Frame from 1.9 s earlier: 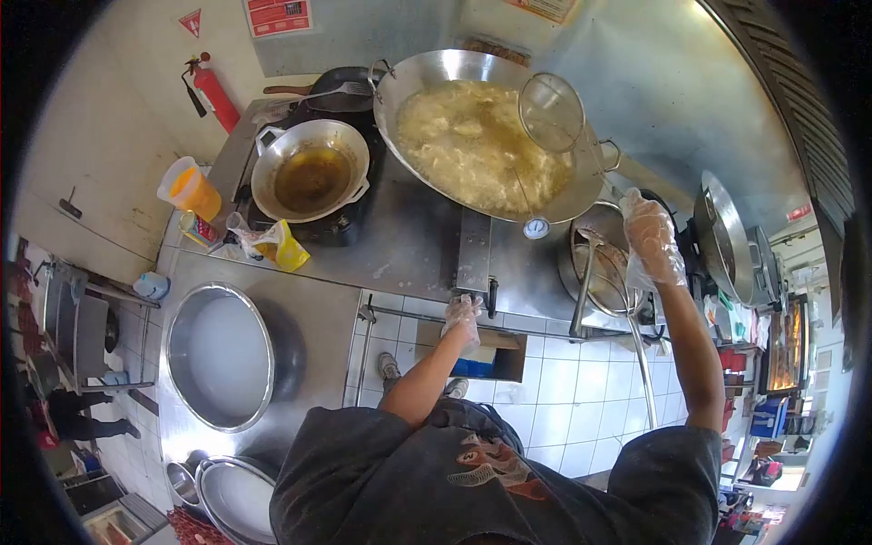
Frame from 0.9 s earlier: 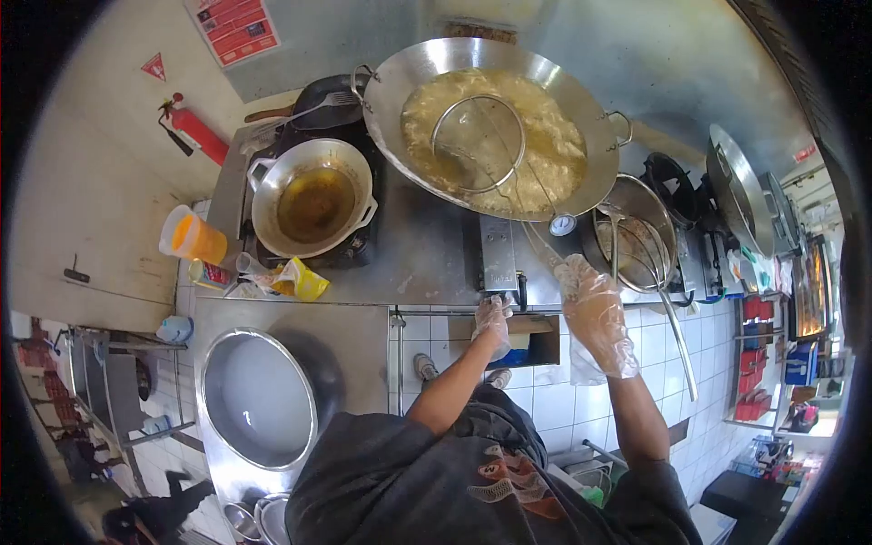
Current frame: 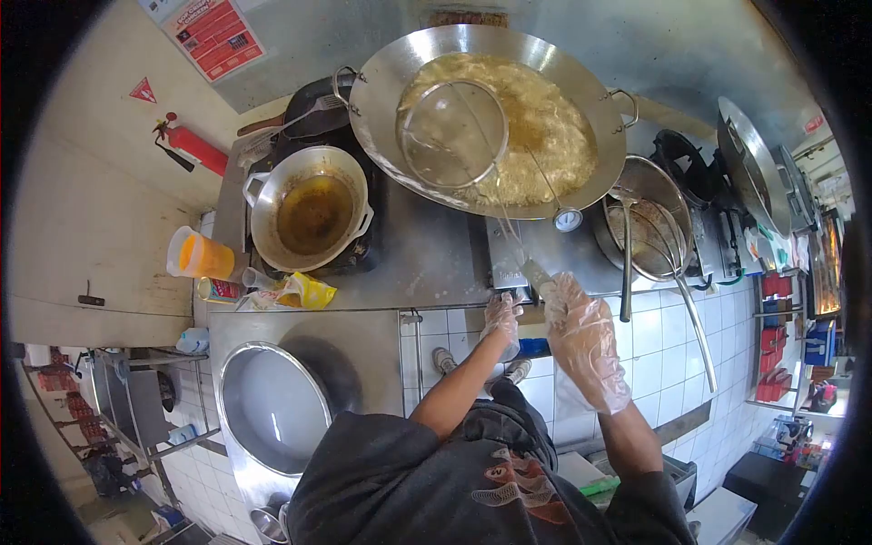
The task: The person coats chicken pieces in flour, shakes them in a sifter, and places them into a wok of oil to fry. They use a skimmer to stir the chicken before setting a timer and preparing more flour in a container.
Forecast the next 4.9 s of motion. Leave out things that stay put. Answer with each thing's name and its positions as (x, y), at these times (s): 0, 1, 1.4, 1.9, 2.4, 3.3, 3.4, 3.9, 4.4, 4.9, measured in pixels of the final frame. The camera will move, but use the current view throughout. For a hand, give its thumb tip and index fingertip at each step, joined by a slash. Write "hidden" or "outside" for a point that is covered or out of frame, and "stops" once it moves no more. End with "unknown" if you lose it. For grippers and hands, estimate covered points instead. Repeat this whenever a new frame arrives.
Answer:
wire mesh skimmer: (455, 135) (456, 139) (478, 145) (451, 137) (508, 155) (501, 165) (484, 160) (471, 132) (458, 150) (479, 160)
left hand: (508, 292)/(511, 294) (507, 291)/(512, 295) (507, 290)/(510, 293) (506, 316)/(508, 317) (465, 345)/(467, 345) (449, 356)/(454, 358) (447, 355)/(452, 359) (445, 361)/(451, 363) (452, 370)/(446, 370) (447, 364)/(453, 370)
right hand: (552, 310)/(558, 285) (559, 301)/(567, 280) (568, 292)/(578, 274) (549, 285)/(557, 265) (572, 269)/(569, 261) (561, 276)/(563, 269) (555, 272)/(555, 270) (558, 261)/(557, 252) (553, 264)/(554, 251) (566, 269)/(564, 259)

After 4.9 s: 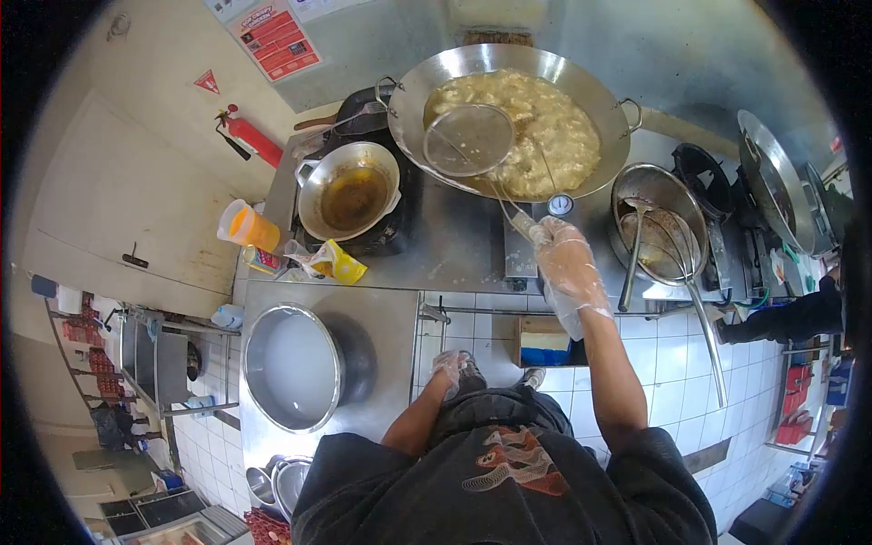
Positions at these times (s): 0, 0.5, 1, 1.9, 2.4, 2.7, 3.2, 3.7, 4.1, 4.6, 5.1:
wire mesh skimmer: (469, 140) (488, 139) (488, 134) (497, 135) (576, 70) (584, 102) (570, 68) (599, 83) (640, 95) (643, 118) (675, 124)
left hand: (459, 350)/(465, 357) (460, 359)/(456, 364) (452, 359)/(451, 366) (453, 362)/(444, 366) (446, 358)/(441, 365) (449, 355)/(444, 358) (456, 356)/(451, 354) (464, 353)/(457, 354) (502, 365)/(499, 370) (523, 359)/(521, 355) (543, 358)/(540, 355)
right hand: (540, 228)/(544, 226) (573, 240)/(575, 237) (592, 241)/(595, 240) (574, 215)/(580, 207) (657, 168)/(658, 164) (641, 178)/(642, 178) (653, 174)/(656, 169) (683, 186)/(684, 172) (704, 202)/(704, 190) (701, 201)/(698, 198) (729, 218)/(725, 208)

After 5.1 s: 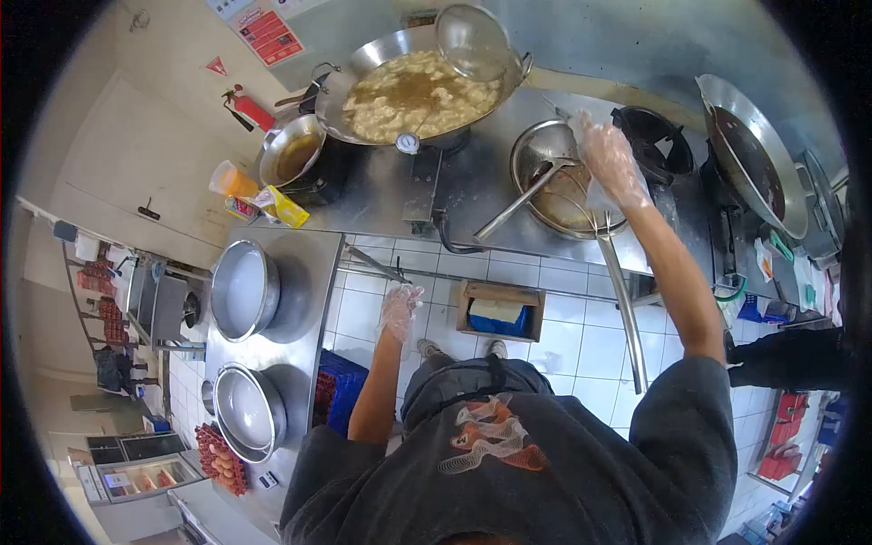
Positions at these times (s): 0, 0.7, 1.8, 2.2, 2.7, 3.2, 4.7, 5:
wire mesh skimmer: (473, 44) (588, 187) hidden hidden hidden hidden hidden hidden
left hand: (408, 289)/(410, 288) (413, 297)/(416, 294) (290, 499)/(289, 500) outside outside outside outside outside
right hand: (583, 130)/(588, 125) (660, 263)/(668, 244) (296, 404)/(280, 396) (302, 478)/(296, 482) outside outside outside (422, 528)/(408, 523)

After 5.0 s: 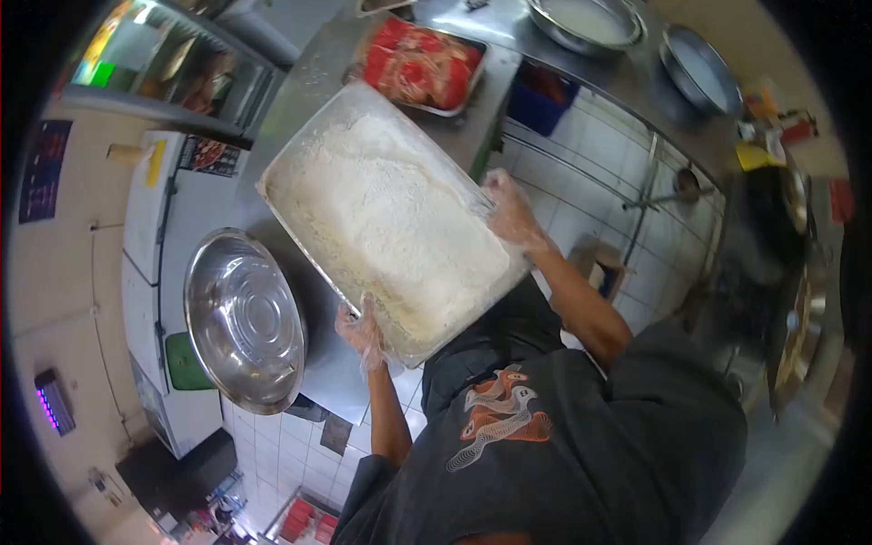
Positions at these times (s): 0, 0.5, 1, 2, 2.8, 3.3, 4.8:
tray of white flour: (392, 222) (560, 278) (537, 255) hidden hidden hidden hidden
tray of orange seasoned flour: hidden hidden hidden hidden hidden (423, 307) (509, 363)
left hand: (368, 294)/(356, 294) (503, 314)/(493, 315) (496, 296)/(485, 290) unknown
right hand: (477, 205)/(488, 188) (610, 337)/(622, 330) (599, 283)/(609, 275) unknown

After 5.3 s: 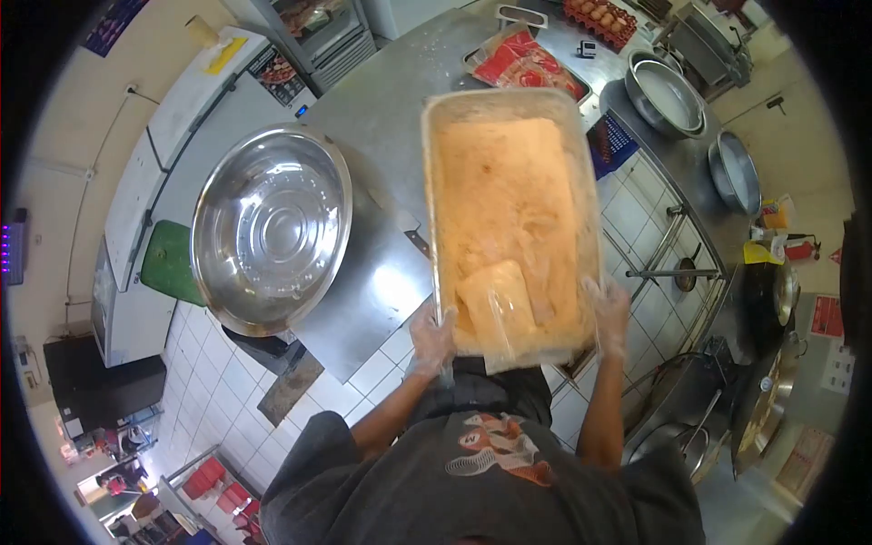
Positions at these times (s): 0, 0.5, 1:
tray of orange seasoned flour: (510, 225) (438, 133) (459, 86)
left hand: (451, 310)/(446, 313) (433, 215)/(430, 221) (473, 140)/(445, 136)
right hand: (589, 282)/(593, 280) (514, 132)/(516, 131) (578, 72)/(547, 73)

